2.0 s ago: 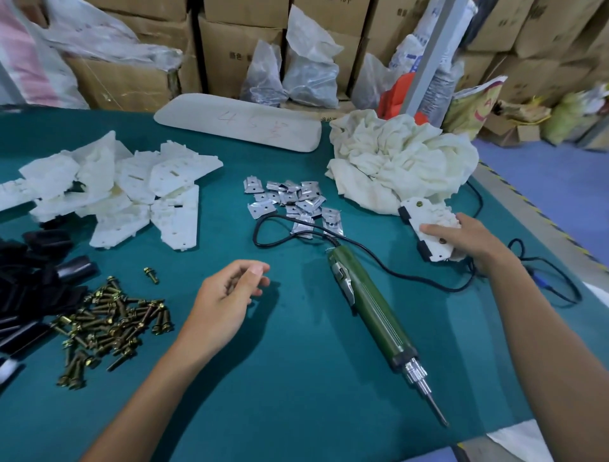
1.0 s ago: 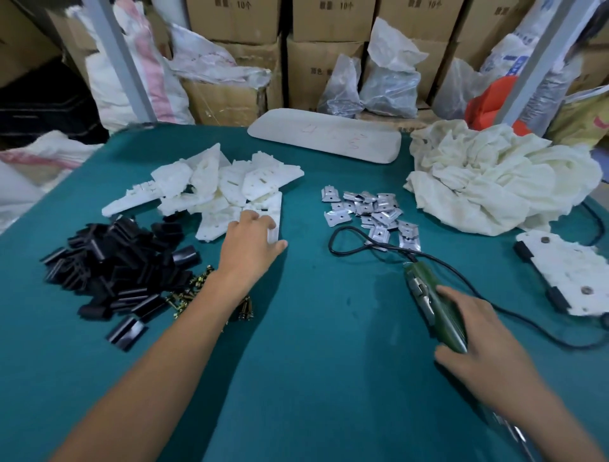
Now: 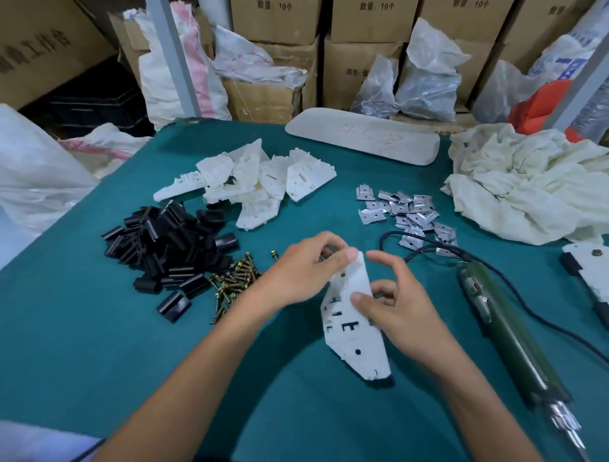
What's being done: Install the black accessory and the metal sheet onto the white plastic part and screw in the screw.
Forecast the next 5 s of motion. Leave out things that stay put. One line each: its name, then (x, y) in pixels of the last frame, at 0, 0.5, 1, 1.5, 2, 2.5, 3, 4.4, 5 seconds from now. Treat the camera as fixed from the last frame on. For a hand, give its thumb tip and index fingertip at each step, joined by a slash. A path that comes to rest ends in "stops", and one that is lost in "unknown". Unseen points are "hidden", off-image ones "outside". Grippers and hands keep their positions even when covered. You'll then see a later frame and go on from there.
white plastic plate: (354, 319) (357, 306) stops
black plastic clip: hidden hidden hidden hidden (215, 216) (211, 193) (326, 236) (319, 249) (315, 250)
left hand: (354, 249)/(349, 257) (186, 208)/(159, 197) (223, 219)/(209, 217) (212, 201)/(212, 210) (212, 225)/(219, 214) (222, 197)/(214, 191) (341, 237)/(325, 240) (363, 271)/(346, 260) (367, 275)/(353, 256)
right hand: (353, 294)/(364, 257) (364, 287)/(370, 270) (367, 288)/(370, 272) (368, 286)/(370, 272) (370, 287)/(370, 272) (374, 279)/(372, 267) (373, 266)/(381, 248) (371, 263)/(372, 249) (323, 249)/(305, 245)

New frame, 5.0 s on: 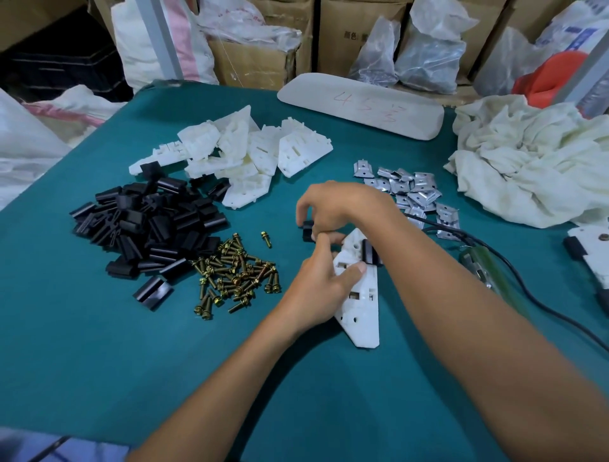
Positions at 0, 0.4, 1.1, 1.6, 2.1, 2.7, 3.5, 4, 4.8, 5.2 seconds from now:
white plastic plate: (358, 293) (356, 281) (349, 279) (362, 297) (354, 296) (354, 296) (360, 297) (353, 283) (350, 287) (357, 296)
black plastic clip: (371, 252) (364, 242) (357, 240) (372, 259) (370, 260) (370, 260) (379, 253) (382, 240) (383, 242) (374, 258)
black plastic clip: (309, 231) (367, 220) (367, 308) (381, 330) (378, 324) (378, 324) (384, 325) (374, 318) (370, 324) (386, 320)
small metal sheet: (371, 195) (371, 195) (371, 195) (371, 195) (372, 191) (337, 224) (360, 253) (364, 241) (363, 242) (354, 254)
left hand: (366, 261)/(350, 240) (356, 253)/(346, 235) (345, 250)/(338, 228) (363, 268)/(349, 241) (373, 200)/(363, 173) (334, 235)/(336, 196) (359, 268)/(363, 216) (360, 247)/(361, 260) (353, 246)/(346, 274) (353, 180)/(357, 169)
right hand: (317, 231)/(299, 226) (374, 216)/(361, 205) (372, 304)/(376, 298) (389, 252)/(391, 274) (403, 243)/(402, 266) (396, 245)/(394, 264) (380, 252)/(377, 251) (378, 243)/(380, 235) (382, 244)/(381, 238) (384, 239)/(387, 250)

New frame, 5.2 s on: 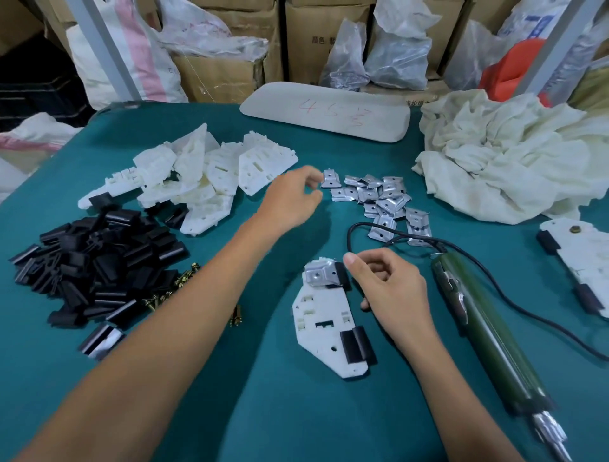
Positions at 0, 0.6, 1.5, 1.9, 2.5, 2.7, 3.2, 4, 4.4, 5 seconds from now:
white plastic plate: (326, 319) (326, 319) (326, 319) (326, 319) (334, 312) (330, 310) (322, 291) (315, 255) (321, 295) (322, 329)
black plastic clip: (343, 275) (343, 275) (343, 275) (343, 275) (342, 280) (338, 277) (340, 248) (342, 214) (306, 257) (288, 350)
black plastic clip: (357, 345) (357, 345) (357, 345) (357, 345) (361, 341) (357, 338) (356, 312) (351, 287) (362, 306) (367, 346)
small metal sheet: (322, 274) (322, 274) (322, 274) (322, 274) (321, 271) (317, 272) (319, 248) (320, 209) (292, 251) hidden
small metal sheet: (330, 179) (316, 181) (295, 228) (290, 229) (336, 342) (336, 345) (336, 323) (331, 290) (351, 297) hidden
left hand: (317, 193)/(321, 181) (285, 185)/(319, 163) (293, 232)/(273, 200) (295, 238)/(276, 197) (345, 368)/(347, 280) (344, 369)/(346, 288) (342, 348)/(331, 284) (324, 299)/(316, 261) (303, 299)/(310, 265) (317, 287)/(313, 298)
right hand: (350, 255)/(354, 266) (356, 251)/(356, 258) (363, 256)/(358, 262) (372, 288)/(364, 291) (366, 335)/(352, 331) (361, 335)/(349, 331) (348, 320)/(355, 307) (349, 294)/(350, 275) (365, 298)/(345, 290) (390, 300)/(393, 330)

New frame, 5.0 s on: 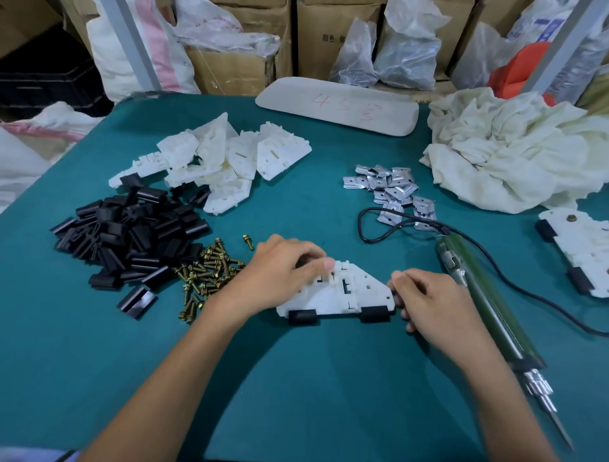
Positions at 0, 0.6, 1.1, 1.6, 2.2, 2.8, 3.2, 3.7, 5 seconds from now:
green electric screwdriver: (491, 305) (491, 305) (491, 305) (491, 305) (491, 305) (491, 305) (491, 305) (491, 305) (503, 191)
brass screw: (248, 242) (288, 240) (324, 238) (371, 283) (366, 279) (370, 284) stops
brass screw: hidden hidden hidden (225, 255) (295, 283) (296, 282) (297, 282) hidden hidden
left hand: (331, 259)/(326, 270) (231, 254)/(230, 249) (221, 255)/(221, 251) (220, 252)/(228, 247) (294, 289)/(298, 277) (309, 292)/(313, 287) (308, 288)/(309, 273) (305, 277)/(304, 256) (354, 318)/(338, 251)
right hand: (397, 273)/(398, 301) (247, 232)/(249, 236) (323, 225)/(313, 223) (374, 275)/(369, 274) (369, 285)/(365, 280) (367, 292)/(370, 286) (368, 289)/(365, 283) (458, 305)/(485, 274) (526, 169)/(474, 164)

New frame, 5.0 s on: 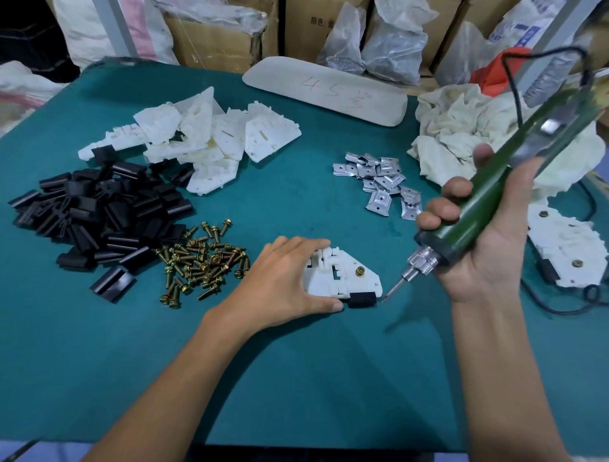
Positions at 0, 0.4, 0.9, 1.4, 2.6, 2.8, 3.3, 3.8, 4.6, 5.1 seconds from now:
green electric screwdriver: (500, 181) (481, 143) (457, 136) (448, 141) (515, 131) (531, 130) (522, 135) (486, 135) (465, 135) (444, 137)
white plastic plate: (333, 276) (334, 276) (334, 276) (334, 276) (349, 308) (358, 313) (338, 268) stops
black plastic clip: hidden hidden hidden hidden (386, 316) (389, 315) (352, 243) stops
black plastic clip: (362, 299) (362, 299) (362, 299) (362, 299) (336, 263) hidden hidden hidden hidden hidden
brass screw: hidden hidden hidden hidden (377, 335) (381, 335) (367, 257) (367, 261) stops
left hand: (344, 303)/(329, 237) (344, 304)/(329, 238) (344, 305)/(329, 239) (345, 305)/(331, 239) (328, 254)/(286, 275) (326, 331)/(370, 278) (362, 298)/(330, 240) (359, 302)/(333, 246) (358, 299)/(332, 245) (355, 299)/(330, 243)
right hand: (525, 160)/(473, 154) (415, 146)/(412, 173) (392, 151)/(382, 160) (379, 168)/(388, 186) (432, 138)/(435, 165) (445, 137)/(448, 166) (438, 137)/(435, 163) (406, 144)/(413, 168) (393, 155)/(399, 173) (380, 161)/(390, 177)

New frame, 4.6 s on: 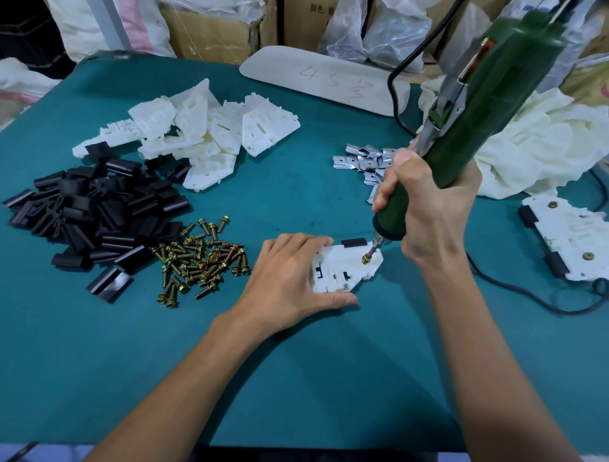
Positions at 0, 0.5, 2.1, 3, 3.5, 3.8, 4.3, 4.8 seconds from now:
green electric screwdriver: (471, 124) (448, 126) (502, 119) (467, 287) (467, 287) (467, 287) (455, 280) (485, 287)
white plastic plate: (337, 268) (337, 268) (340, 285) (334, 242) (482, 231) (536, 236) (542, 233) (542, 233)
black plastic clip: (354, 243) (354, 242) (367, 264) (355, 213) (457, 193) (512, 217) stops
black plastic clip: hidden hidden hidden hidden (471, 269) (535, 266) (550, 270) hidden
brass screw: hidden hidden hidden hidden (500, 265) (531, 263) (582, 261) hidden
brass screw: (365, 259) (364, 260) (371, 284) (363, 227) (488, 182) (533, 203) (538, 206) (538, 206)
left hand: (359, 297)/(332, 241) (356, 296)/(331, 239) (350, 322)/(342, 248) (351, 277)/(328, 218) (329, 247)/(342, 241) (335, 253)/(345, 244) (332, 254)/(339, 249) (261, 151)/(260, 143)
right hand: (394, 147)/(401, 166) (380, 153)/(391, 169) (502, 101)/(462, 122) (385, 291)/(386, 240) (505, 226)/(513, 207) (557, 228)/(557, 217) (426, 290)/(445, 244) (466, 315)/(486, 249)

